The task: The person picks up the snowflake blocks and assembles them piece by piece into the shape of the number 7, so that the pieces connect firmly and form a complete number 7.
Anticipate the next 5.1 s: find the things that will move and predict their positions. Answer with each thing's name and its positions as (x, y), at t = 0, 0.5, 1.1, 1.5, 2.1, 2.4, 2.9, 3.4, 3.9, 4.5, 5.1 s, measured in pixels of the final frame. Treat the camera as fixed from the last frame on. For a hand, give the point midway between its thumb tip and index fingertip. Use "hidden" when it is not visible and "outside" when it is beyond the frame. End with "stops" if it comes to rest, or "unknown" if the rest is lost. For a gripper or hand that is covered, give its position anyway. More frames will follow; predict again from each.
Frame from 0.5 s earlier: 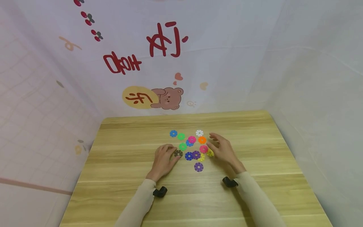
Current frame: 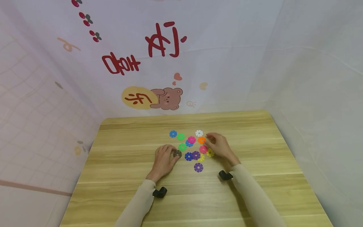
brown snowflake block: (178, 154) (178, 154) (178, 153) (180, 151) (185, 151) (186, 153) (188, 155) (189, 156) stops
orange snowflake block: (202, 140) (202, 140) (204, 140) (206, 140) (206, 143) (203, 148) (199, 153) stops
left hand: (177, 155) (177, 155) (178, 155) (178, 153) (182, 152) (183, 154) (186, 155) (188, 155) (188, 158) (188, 159) (188, 156)
right hand: (206, 139) (202, 140) (205, 140) (208, 140) (208, 145) (205, 150) (201, 157) (200, 158) stops

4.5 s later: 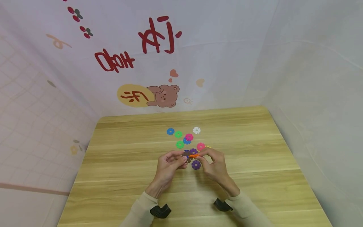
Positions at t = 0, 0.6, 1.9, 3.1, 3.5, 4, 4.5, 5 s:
brown snowflake block: (188, 156) (188, 156) (182, 162) (169, 162) stops
orange snowflake block: (195, 156) (194, 154) (190, 160) (178, 158) stops
left hand: (185, 158) (185, 155) (191, 163) (178, 162) stops
right hand: (196, 158) (196, 158) (192, 162) (201, 144) (203, 134) (199, 129) (196, 129) (196, 131)

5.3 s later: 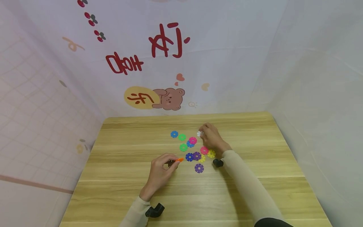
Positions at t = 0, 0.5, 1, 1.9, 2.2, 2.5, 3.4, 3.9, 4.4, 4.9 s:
brown snowflake block: (171, 163) (170, 163) (171, 162) (177, 163) (178, 164) (179, 165) hidden hidden hidden (183, 167)
orange snowflake block: (180, 160) (179, 160) (180, 158) (186, 159) (187, 161) (189, 161) (190, 162) stops
white snowflake block: (200, 134) (200, 134) (204, 135) (205, 152) (200, 156) (198, 157) (197, 159) stops
left hand: (179, 164) (178, 163) (179, 162) (186, 164) (188, 164) (188, 165) (190, 166) (190, 165) (191, 166) (193, 164)
right hand: (200, 134) (201, 135) (203, 135) (206, 152) (202, 156) (199, 158) (198, 160) stops

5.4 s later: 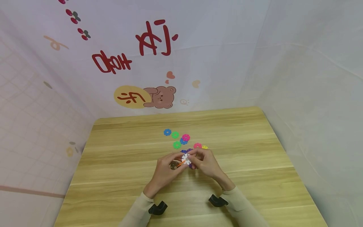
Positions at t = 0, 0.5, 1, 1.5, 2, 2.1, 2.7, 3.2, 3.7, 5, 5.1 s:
brown snowflake block: (174, 165) (167, 165) (160, 164) (159, 165) (159, 165) (159, 165) (159, 166) (160, 166) (162, 166) (167, 166) (167, 165)
orange snowflake block: (180, 164) (174, 164) (167, 162) (166, 163) (166, 163) (166, 163) (167, 164) (167, 163) (169, 164) (173, 164) (173, 163)
white snowflake block: (186, 159) (180, 159) (172, 157) (171, 158) (171, 158) (171, 158) (172, 158) (172, 158) (174, 159) (180, 160) (180, 160)
left hand: (186, 162) (179, 161) (171, 160) (169, 160) (170, 160) (170, 160) (171, 161) (171, 161) (173, 161) (180, 162) (180, 162)
right hand: (187, 159) (190, 154) (187, 153) (182, 155) (181, 156) (181, 157) (183, 157) (182, 154) (187, 150) (188, 155) (188, 156)

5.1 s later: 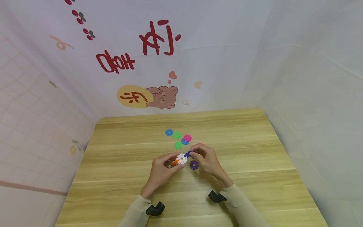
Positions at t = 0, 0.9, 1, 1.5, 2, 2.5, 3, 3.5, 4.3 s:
white snowflake block: (181, 159) (184, 158) (184, 158) (185, 158) (185, 159) (180, 161) (179, 164) (174, 163) (171, 164)
dark blue snowflake block: (188, 154) (189, 155) (190, 155) (190, 155) (189, 156) (187, 158) (185, 157) (177, 155) (174, 155)
left hand: (182, 161) (184, 161) (184, 161) (185, 161) (186, 162) (185, 162) (183, 161) (176, 159) (173, 160)
right hand: (190, 155) (192, 156) (192, 155) (192, 156) (192, 157) (188, 160) (191, 154) (204, 143) (190, 144)

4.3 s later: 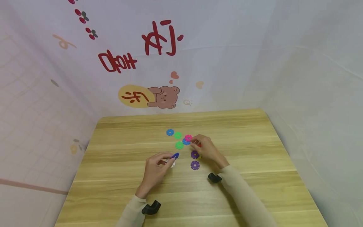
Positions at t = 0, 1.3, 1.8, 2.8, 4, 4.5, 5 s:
white snowflake block: (172, 164) (172, 165) (172, 164) (180, 162) (180, 158) hidden hidden
dark blue snowflake block: (175, 156) (176, 157) (176, 157) (184, 155) (186, 156) stops
light blue snowflake block: (186, 142) (190, 146) (191, 146) (199, 150) (195, 153) stops
left hand: (174, 160) (175, 161) (175, 161) (182, 158) (186, 159) stops
right hand: (191, 145) (189, 149) (189, 147) (198, 150) (194, 153) stops

